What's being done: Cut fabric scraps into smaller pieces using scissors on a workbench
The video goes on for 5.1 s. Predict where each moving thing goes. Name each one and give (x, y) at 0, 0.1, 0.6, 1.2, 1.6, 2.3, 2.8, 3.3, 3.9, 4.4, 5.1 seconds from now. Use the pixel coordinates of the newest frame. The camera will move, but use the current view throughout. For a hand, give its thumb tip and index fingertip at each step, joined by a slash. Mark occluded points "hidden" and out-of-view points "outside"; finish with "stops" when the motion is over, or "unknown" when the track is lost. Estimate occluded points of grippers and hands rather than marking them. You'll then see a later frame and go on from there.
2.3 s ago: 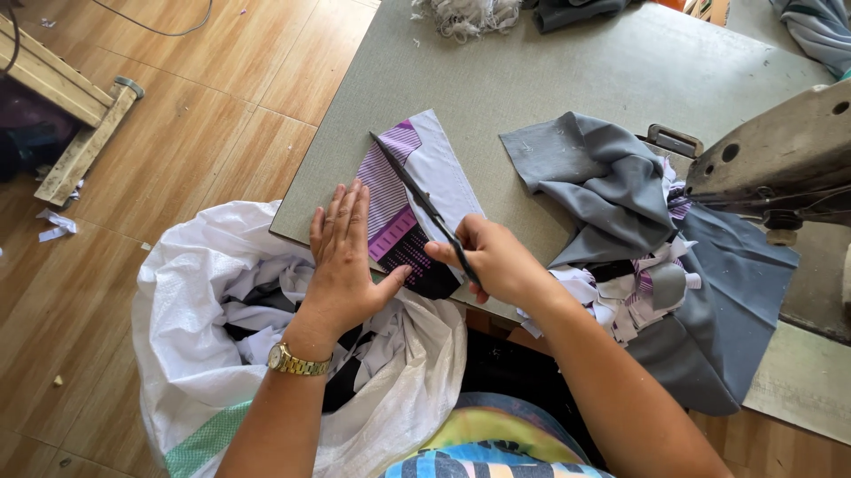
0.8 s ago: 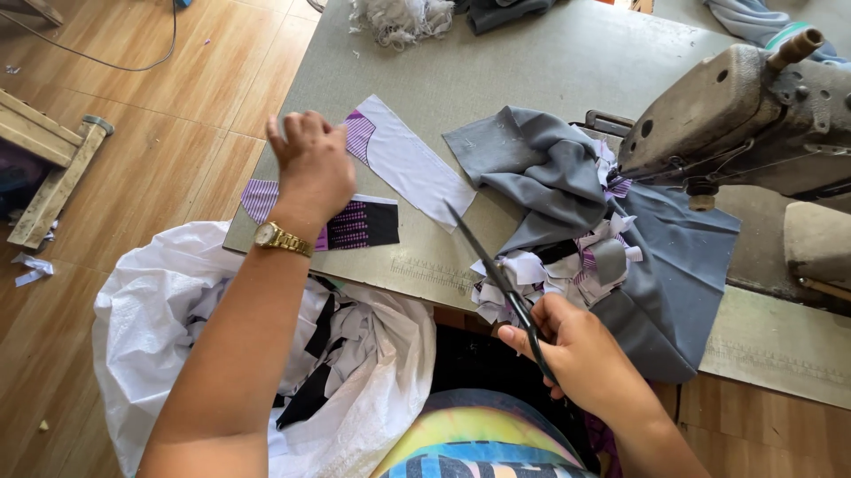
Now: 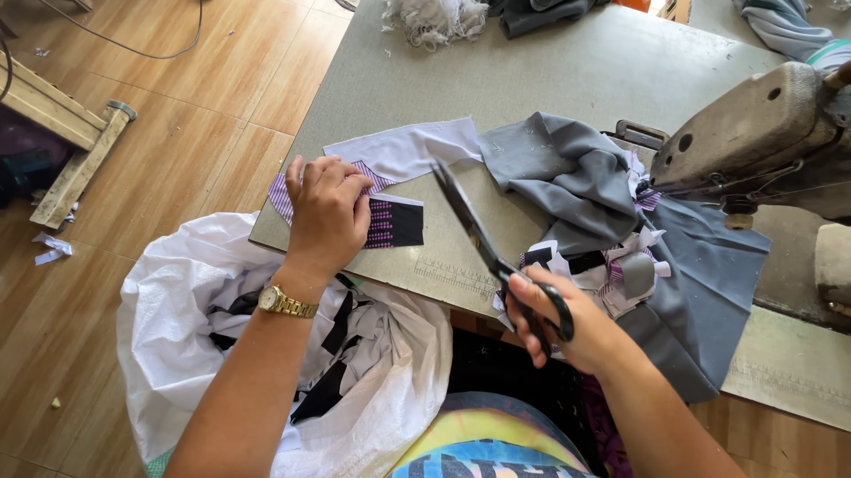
black scissors: (495, 263) (490, 272) (453, 248) (446, 240) (434, 228) (424, 215) (430, 221) (446, 226) (487, 286) (463, 253) (450, 239)
lavender fabric scrap with striped corner: (399, 150) (401, 150) (399, 148) (393, 149) (385, 151) (369, 162) (388, 174) (388, 174) (391, 157) stops
left hand: (367, 199)/(370, 187) (366, 202)/(370, 188) (372, 207)/(376, 188) (372, 209)/(378, 189) (372, 209)/(378, 190) (366, 199)/(373, 196) (421, 145)/(413, 122) (332, 254)/(345, 230) (383, 195)/(390, 173) (388, 211)/(393, 187) (388, 211)/(397, 189)
right hand: (510, 279)/(509, 301) (506, 289)/(508, 316) (457, 267)/(467, 291) (443, 262)/(460, 280) (432, 254)/(453, 271) (417, 238)/(438, 253) (417, 240)/(440, 256) (439, 245)/(462, 262) (491, 320)/(508, 331) (464, 280)/(480, 297) (451, 270)/(470, 285)

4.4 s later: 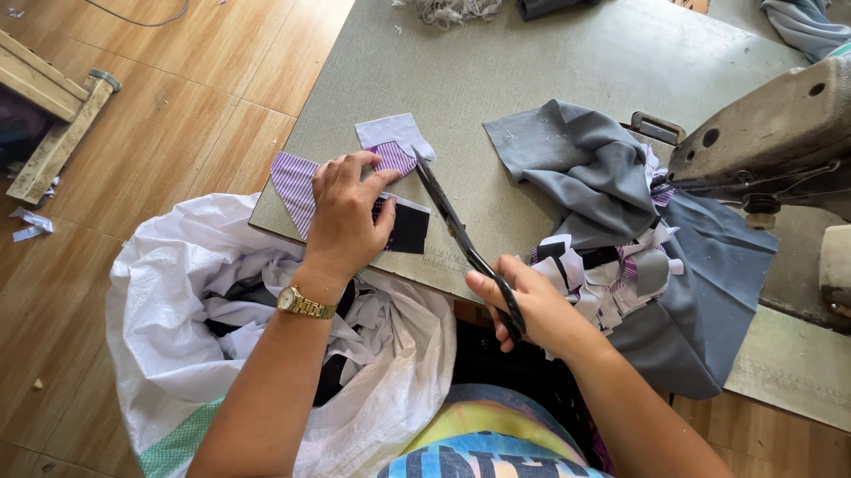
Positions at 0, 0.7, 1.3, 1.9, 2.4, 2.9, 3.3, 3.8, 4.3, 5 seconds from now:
black scissors: (468, 250) (456, 235) (450, 220) (454, 194) (491, 267) (456, 241) (451, 236) (447, 233) (451, 208) (486, 256)
purple striped and black fabric scrap: (396, 223) (396, 223) (396, 223) (396, 223) (396, 223) (396, 223) (396, 223) (396, 223) (396, 223) (344, 203)
lavender fabric scrap with striped corner: (395, 142) (393, 143) (393, 148) (390, 152) (389, 150) (387, 149) (388, 151) (389, 154) (387, 159) (445, 143)
left hand: (390, 202)/(397, 177) (390, 202)/(401, 180) (392, 204)/(402, 183) (390, 203)/(396, 182) (390, 201)/(395, 180) (391, 204)/(397, 184) (391, 204)/(396, 186) (389, 205)/(393, 188) (389, 206)/(397, 190) (342, 231)/(357, 210)
right hand: (469, 278)/(484, 295) (456, 267)/(474, 282) (443, 249)/(466, 264) (448, 222)/(472, 237) (505, 307)/(516, 323) (458, 277)/(477, 286) (459, 275)/(480, 286) (443, 258)/(465, 273) (445, 236)/(469, 250) (492, 278)/(496, 304)

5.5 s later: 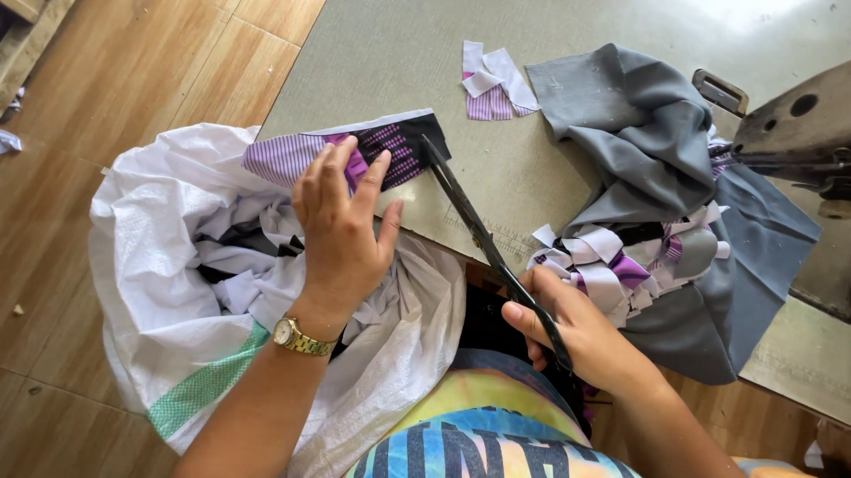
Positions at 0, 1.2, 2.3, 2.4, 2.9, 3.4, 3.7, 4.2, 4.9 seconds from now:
black scissors: (492, 255) (472, 220) (472, 248) (476, 250) (469, 241) (454, 214) (486, 215) (473, 266) (465, 255)
purple striped and black fabric scrap: (348, 155) (347, 154) (330, 154) (331, 154) (335, 153) (331, 154) (332, 152) stops
left hand: (399, 199)/(386, 156) (399, 203)/(385, 157) (395, 205)/(390, 161) (395, 205)/(388, 161) (396, 204)/(385, 167) (398, 204)/(382, 174) (399, 203)/(382, 173) (397, 202)/(372, 170) (400, 206)/(372, 172)
right hand: (506, 309)/(513, 311) (473, 264)/(491, 269) (479, 301)/(491, 303) (482, 301)/(493, 304) (473, 289)/(489, 292) (456, 261)/(478, 268) (483, 256)/(500, 268) (486, 317)/(507, 320) (478, 311)/(488, 311)

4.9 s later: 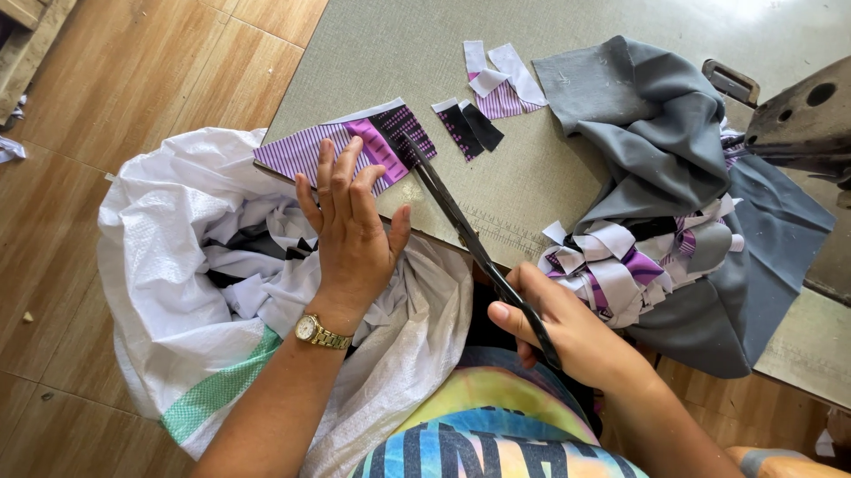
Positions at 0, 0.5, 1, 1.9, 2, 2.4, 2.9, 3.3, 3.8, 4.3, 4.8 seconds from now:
black scissors: (477, 252) (481, 252) (469, 233) (505, 245) (503, 257) (475, 255) (472, 250) (463, 238) (452, 221) (495, 248) (473, 277)
left hand: (411, 204)/(381, 171) (408, 205)/(383, 170) (408, 203)/(383, 172) (411, 203)/(376, 155) (408, 204)/(368, 163) (408, 205)/(385, 174) (406, 207)/(386, 177) (405, 207)/(386, 178) (404, 206)/(387, 179) (406, 211)/(359, 177) (399, 208)/(370, 179)
right hand: (492, 309)/(501, 308) (487, 305)/(502, 307) (468, 282)/(489, 285) (507, 288)/(518, 291) (516, 310)/(534, 313) (485, 310)/(498, 306) (482, 305)/(499, 308) (466, 290)/(487, 292) (446, 263)/(472, 269) (501, 299)/(510, 299) (483, 331)/(508, 328)

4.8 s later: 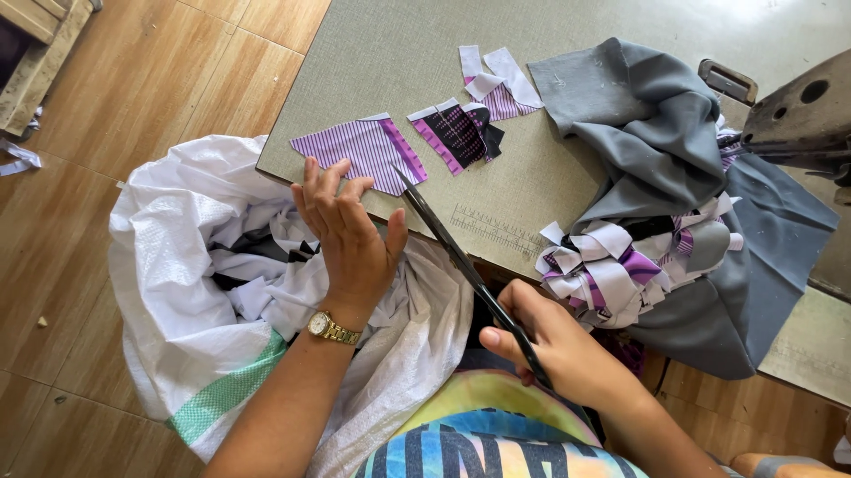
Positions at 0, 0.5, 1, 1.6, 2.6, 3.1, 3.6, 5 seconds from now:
black scissors: (472, 279) (466, 270) (458, 255) (447, 237) (485, 300) (481, 285) (450, 270) (430, 229)
purple striped and black fabric scrap: (359, 153) (359, 154) (357, 154) (354, 153) (351, 156) (346, 153) (348, 152) (341, 151)
left hand: (398, 211)/(370, 184) (395, 212)/(370, 185) (404, 214)/(380, 192) (404, 214)/(382, 194) (400, 218)/(346, 167) (386, 222)/(345, 169) (388, 225)/(344, 174) (394, 226)/(354, 171)
right hand: (482, 332)/(507, 330) (474, 319)/(501, 322) (466, 308)/(485, 308) (448, 281)/(471, 285) (507, 360)/(528, 358) (497, 345)/(521, 339) (467, 325)/(490, 323) (442, 282)/(468, 283)

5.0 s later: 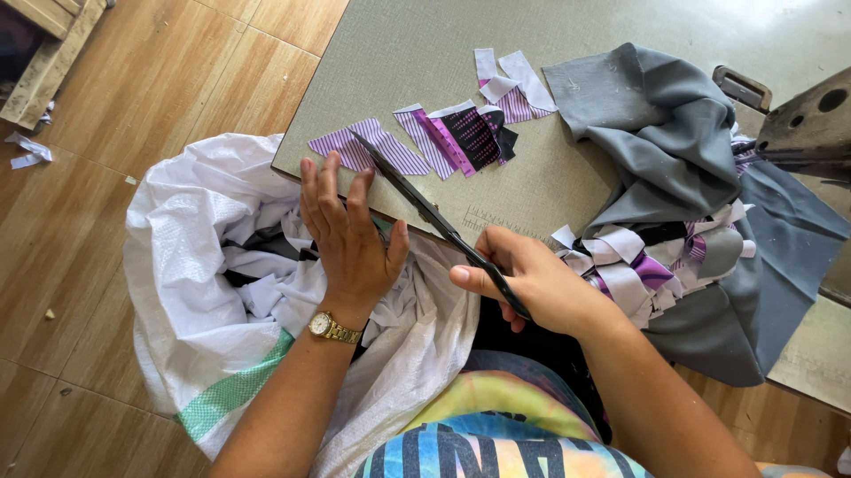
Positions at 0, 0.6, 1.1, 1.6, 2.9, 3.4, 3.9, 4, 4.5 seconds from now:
black scissors: (441, 226) (435, 222) (517, 245) (643, 224) (658, 210) (670, 235) (663, 221) (663, 218) (661, 212)
purple striped and black fabric scrap: (356, 146) (357, 148) (418, 154) (495, 150) outside outside hidden hidden hidden
lavender fabric scrap with striped corner: (500, 86) (500, 86) (500, 86) (531, 101) outside outside hidden hidden hidden
white woven sack of scraps: (298, 292) (298, 292) (298, 292) (298, 292) (298, 292) (298, 292) (312, 304) (306, 308) (246, 303)
left hand: (406, 222)/(367, 167) (407, 224)/(370, 172) (419, 231)/(415, 182) (453, 169)/(529, 93) outside (696, 323)/(679, 331) (286, 340)/(283, 340) (269, 376)/(282, 371) (215, 382)/(111, 253)
right hand: (453, 279)/(478, 280) (437, 266)/(467, 270) (527, 291)/(532, 294) (647, 286)/(644, 287) (671, 270)/(666, 264) (661, 283)/(665, 283) (657, 266)/(672, 274) stops

